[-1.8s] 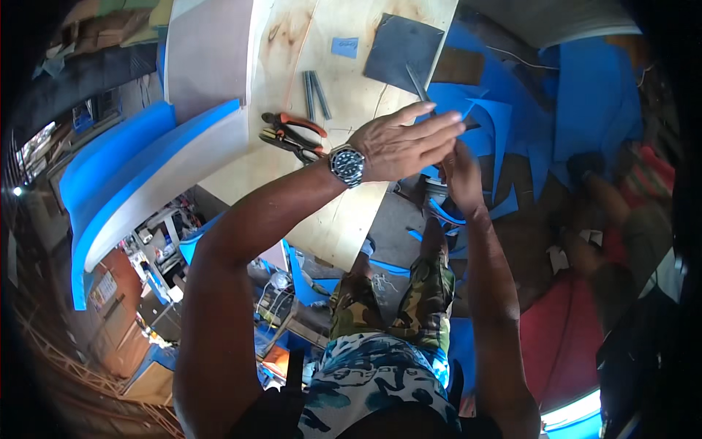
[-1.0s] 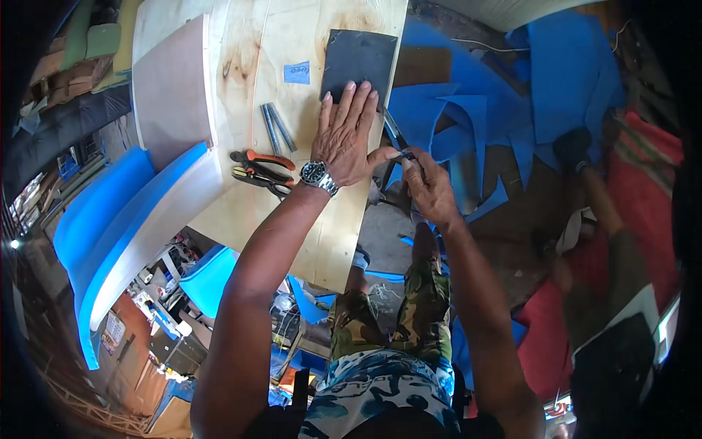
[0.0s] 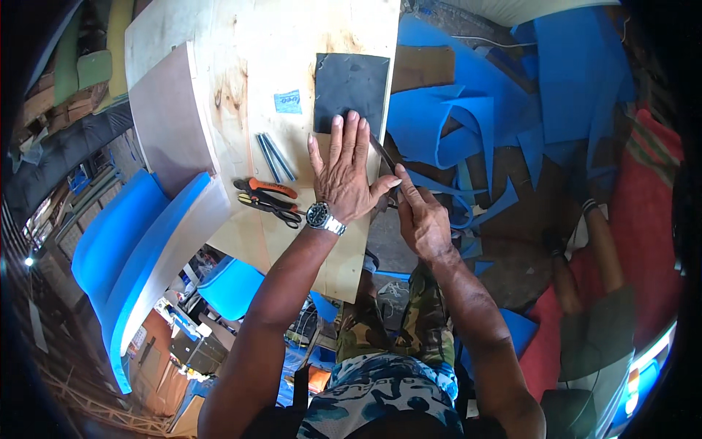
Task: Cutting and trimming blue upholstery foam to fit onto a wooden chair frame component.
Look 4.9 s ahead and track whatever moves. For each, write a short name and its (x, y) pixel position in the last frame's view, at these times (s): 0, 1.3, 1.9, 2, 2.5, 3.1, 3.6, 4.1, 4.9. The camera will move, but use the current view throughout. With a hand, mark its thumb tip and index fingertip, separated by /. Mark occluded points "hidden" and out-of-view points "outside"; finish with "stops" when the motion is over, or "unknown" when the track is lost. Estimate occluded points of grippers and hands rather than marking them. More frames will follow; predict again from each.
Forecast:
long-bladed knife with wrapped handle: (388, 162) (393, 130) (383, 82) (376, 69) (400, 109) (397, 120) (393, 127) (382, 167) (428, 141)
left hand: (397, 178)/(359, 123) (393, 141)/(357, 90) (391, 97)/(352, 53) (388, 83)/(348, 42) (401, 130)/(361, 82) (390, 140)/(357, 92) (387, 148)/(357, 100) (371, 172)/(348, 119) (374, 174)/(346, 134)
right hand: (403, 203)/(402, 166) (409, 162)/(402, 125) (412, 124)/(401, 89) (411, 112)/(400, 77) (426, 156)/(418, 117) (409, 168)/(409, 127) (421, 168)/(405, 136) (396, 191)/(387, 165) (441, 174)/(440, 170)

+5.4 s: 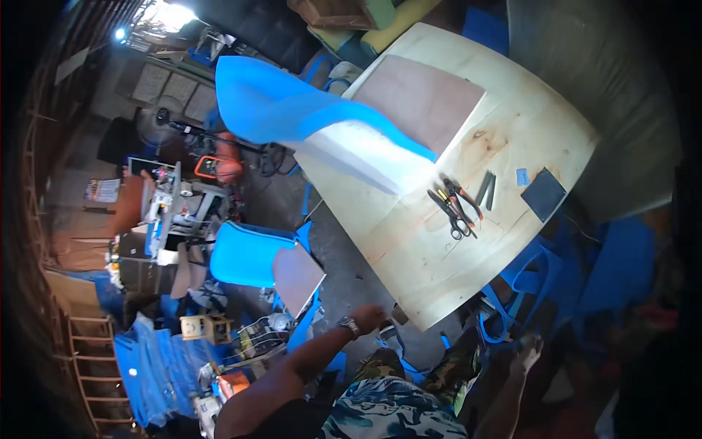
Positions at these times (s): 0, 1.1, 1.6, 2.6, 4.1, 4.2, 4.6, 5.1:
long-bladed knife with wrapped handle: (531, 353) (438, 352) (398, 344) (390, 241) hidden hidden hidden (457, 127)
wooden chair frame with blue foam: (340, 132) (340, 132) (339, 125) (347, 134) (296, 94) (293, 99) (282, 127) (312, 130)
left hand: (382, 318)/(380, 318) (279, 262)/(271, 238) (251, 149)/(235, 82) (273, 151)/(286, 94) (211, 23)/(220, 13) (210, 43)/(216, 34) (226, 127)/(228, 116) (266, 128)/(268, 117)
right hand: (527, 341)/(532, 335) (435, 353)/(434, 353) (384, 342)/(383, 338) (378, 248)/(377, 243) (490, 94)/(516, 100) (466, 61)/(492, 66) (389, 68)/(415, 79) (438, 131)/(448, 135)

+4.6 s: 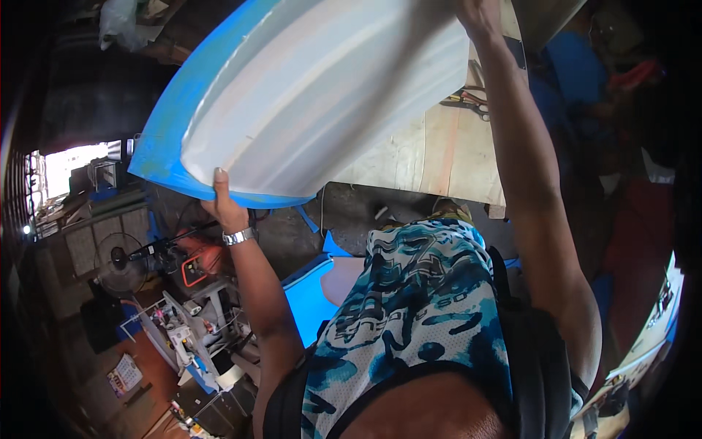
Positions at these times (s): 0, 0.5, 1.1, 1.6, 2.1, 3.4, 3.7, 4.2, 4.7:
long-bladed knife with wrapped handle: hidden (496, 8) (540, 150) (535, 76) (454, 23) outside (447, 12) (436, 14) (422, 31)
wooden chair frame with blue foam: (324, 93) (350, 86) (355, 63) (355, 63) (358, 60) (348, 67) stops
left hand: (218, 169)/(206, 158) (268, 135)/(255, 127) (165, 159)/(185, 121) (195, 46)/(206, 41) outside outside outside outside outside
right hand: outside (486, 16)/(483, 20) (536, 153)/(532, 147) (515, 116)/(511, 98) (448, 52)/(459, 42) (453, 20)/(456, 20) (449, 36)/(451, 33) (438, 36)/(436, 31) (428, 55)/(428, 46)

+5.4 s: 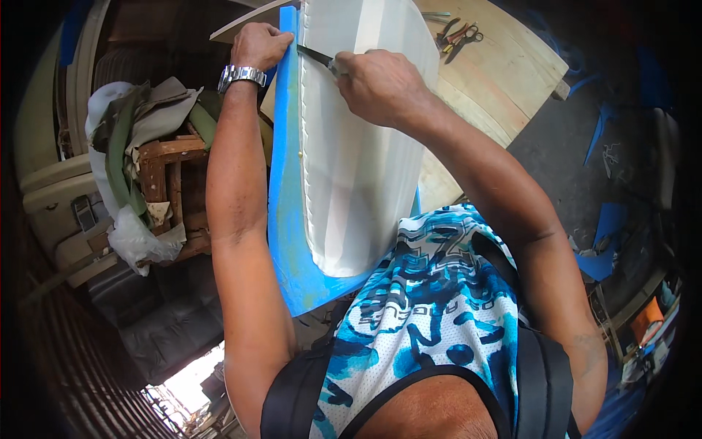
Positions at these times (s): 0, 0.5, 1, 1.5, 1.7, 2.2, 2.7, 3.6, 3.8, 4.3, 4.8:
long-bladed knife with wrapped handle: (328, 61) (340, 82) (354, 106) (330, 94) (325, 92) (326, 115) (344, 153) (344, 188) (341, 189) (322, 182) (316, 167)
left hand: (290, 36)/(279, 37) (294, 29)/(282, 29) (277, 25)/(269, 37) (292, 67)/(272, 69) (287, 64)/(270, 65) (284, 60)/(268, 59) (290, 105)/(263, 112) (269, 107)/(256, 118) (286, 160)/(263, 154) (279, 164)/(258, 160) (276, 145)/(254, 141)
right hand: (351, 77)/(350, 72) (365, 102)/(365, 94) (382, 126)/(376, 114) (357, 110)/(352, 97) (350, 108)/(346, 95) (353, 133)/(346, 114) (373, 177)/(365, 154) (380, 217)/(367, 186) (374, 221)/(361, 187) (349, 198)/(345, 181) (343, 177)/(333, 162)

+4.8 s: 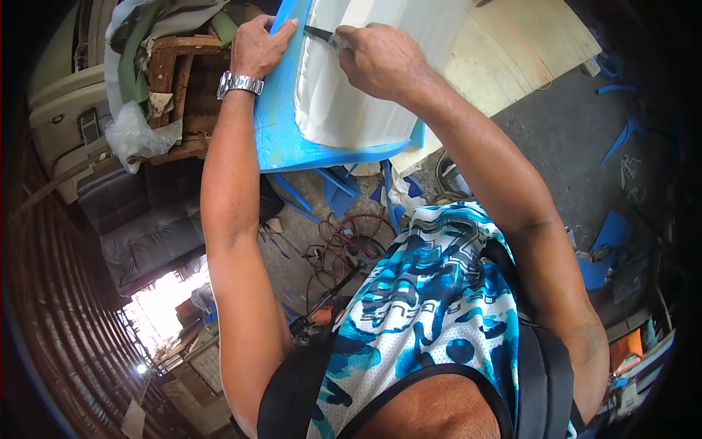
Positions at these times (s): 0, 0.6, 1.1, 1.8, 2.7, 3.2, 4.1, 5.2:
long-bladed knife with wrapped handle: (329, 38) (332, 54) (348, 87) (339, 92) (302, 126) (295, 133) (314, 148) (290, 170)
wooden chair frame with blue foam: (367, 38) (372, 34) (366, 45) (365, 51) (317, 73) (326, 82) (320, 83) (350, 83)
left hand: (296, 23)/(277, 22) (299, 17)/(276, 15) (296, 47)/(271, 47) (290, 55)/(268, 49) (260, 126)/(244, 132) (255, 131)/(240, 134) (228, 167)/(244, 156) (256, 185)/(251, 185)
right hand: (353, 50)/(347, 41) (356, 73)/(351, 59) (378, 110)/(373, 91) (365, 113)/(361, 94) (331, 140)/(318, 117) (322, 143)/(310, 124) (339, 156)/(324, 134) (304, 179)/(296, 163)

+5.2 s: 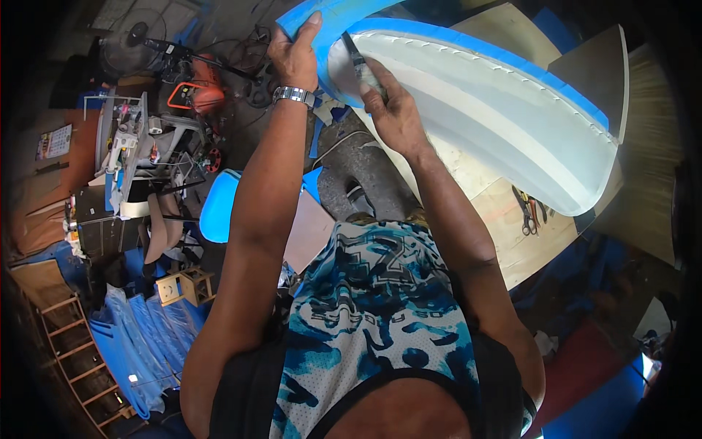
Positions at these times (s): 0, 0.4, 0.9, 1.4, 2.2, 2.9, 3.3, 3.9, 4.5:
long-bladed knife with wrapped handle: (358, 59) (343, 31) (344, 39) (338, 48) (342, 83) (333, 70) (335, 77) (348, 92) (348, 96)
wooden chair frame with blue foam: (477, 110) (475, 86) (475, 97) (472, 106) (469, 106) (471, 100) (474, 108) (475, 104) (473, 110)
left hand: (311, 19)/(301, 9) outside outside outside (258, 1)/outside (289, 28)/(277, 24) (287, 34)/(275, 32) (288, 49)/(278, 47) (279, 48)/(273, 38)
right hand: (360, 85)/(364, 60) (348, 58)/(356, 36) (352, 70)/(360, 46) (350, 81)/(356, 56) (366, 123)/(361, 85) (354, 105)/(347, 70) (359, 111)/(351, 79) (371, 122)/(378, 99) (365, 122)/(374, 105)

